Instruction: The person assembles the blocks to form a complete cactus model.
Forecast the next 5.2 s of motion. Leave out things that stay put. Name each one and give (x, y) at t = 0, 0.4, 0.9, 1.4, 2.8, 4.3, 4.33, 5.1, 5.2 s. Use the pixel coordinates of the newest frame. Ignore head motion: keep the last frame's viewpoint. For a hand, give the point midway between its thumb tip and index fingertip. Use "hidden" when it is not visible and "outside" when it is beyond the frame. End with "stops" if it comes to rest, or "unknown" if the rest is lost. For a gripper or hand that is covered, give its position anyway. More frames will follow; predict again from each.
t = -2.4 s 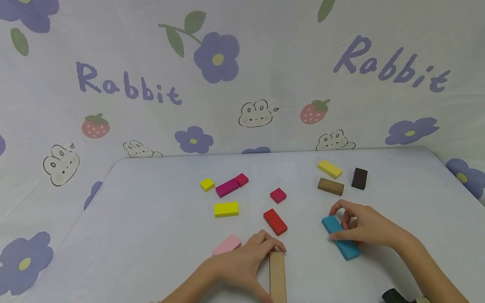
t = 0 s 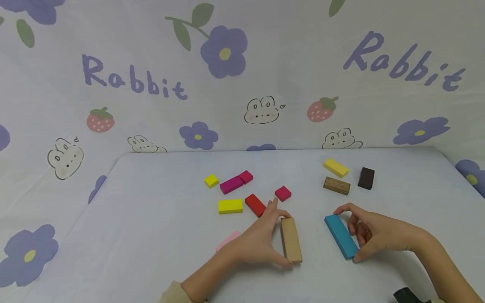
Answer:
long light wooden block: (291, 240) (289, 233) (290, 232) (289, 227) stops
long blue block: (342, 236) (342, 236) (337, 237) (323, 246) (303, 265) (300, 269) (300, 269) (296, 270) (296, 270)
left hand: (293, 231) (290, 225) (290, 224) (288, 219) (285, 212) stops
right hand: (339, 226) (339, 228) (335, 227) (321, 235) (302, 252) (303, 259) (303, 259) (299, 261) (299, 261)

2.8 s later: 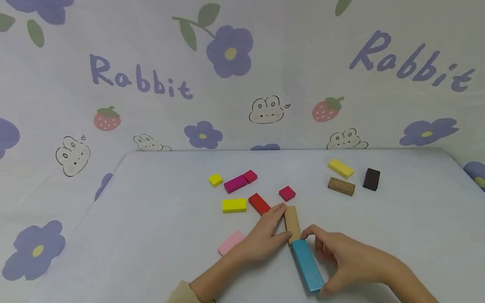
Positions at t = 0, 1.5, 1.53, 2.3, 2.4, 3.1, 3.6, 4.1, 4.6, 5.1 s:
long blue block: (307, 265) (304, 269) (304, 269) (300, 270) (300, 270) (298, 275) stops
right hand: (306, 253) (307, 259) (306, 260) (303, 262) (303, 262) (302, 266) (301, 269) (308, 261) (324, 216) (334, 180)

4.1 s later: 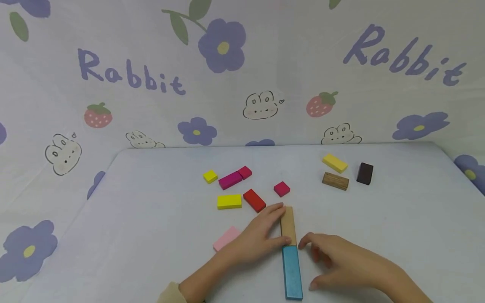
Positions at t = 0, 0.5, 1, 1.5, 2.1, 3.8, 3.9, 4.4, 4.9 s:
brown wood-grain block: (335, 181) (335, 181) (335, 181) (335, 181) (336, 180) (321, 194) (318, 196) (310, 207) (306, 213)
left hand: (289, 216) (293, 231) unknown
right hand: (302, 256) (318, 211) (328, 176) (330, 168) (329, 175) (316, 191) (314, 193) (306, 202) (302, 206)

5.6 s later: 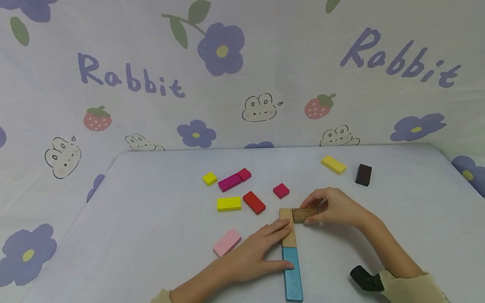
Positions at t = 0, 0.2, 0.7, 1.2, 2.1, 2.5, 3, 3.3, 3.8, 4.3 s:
right hand: (301, 210) (301, 210) (300, 210) (310, 191) (350, 157) (357, 160) (356, 167) (358, 170) stops

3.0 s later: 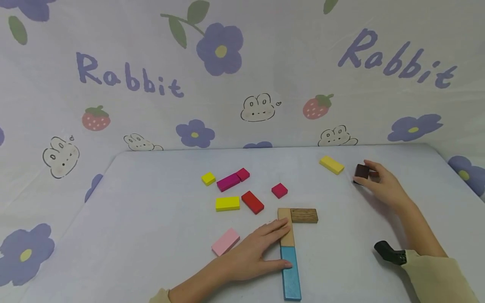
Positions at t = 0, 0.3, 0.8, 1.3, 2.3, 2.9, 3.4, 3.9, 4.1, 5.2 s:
dark brown block: (361, 174) (360, 174) (360, 174) (358, 174) (336, 176) (319, 187) (315, 192) (315, 193) (314, 194) (313, 198)
right hand: (354, 167) (356, 170) (356, 172) (355, 171) (333, 174) (318, 184) (314, 189) (314, 186) (313, 187) (313, 191)

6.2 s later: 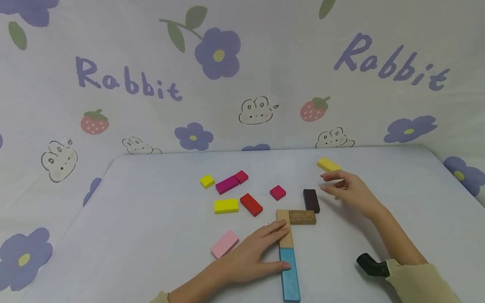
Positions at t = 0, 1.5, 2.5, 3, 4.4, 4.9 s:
pale yellow block: (329, 165) (326, 168) (322, 171) (316, 176) (307, 179) (307, 179)
right hand: (318, 180) (327, 167) (320, 167) (314, 172) (306, 176) (306, 177)

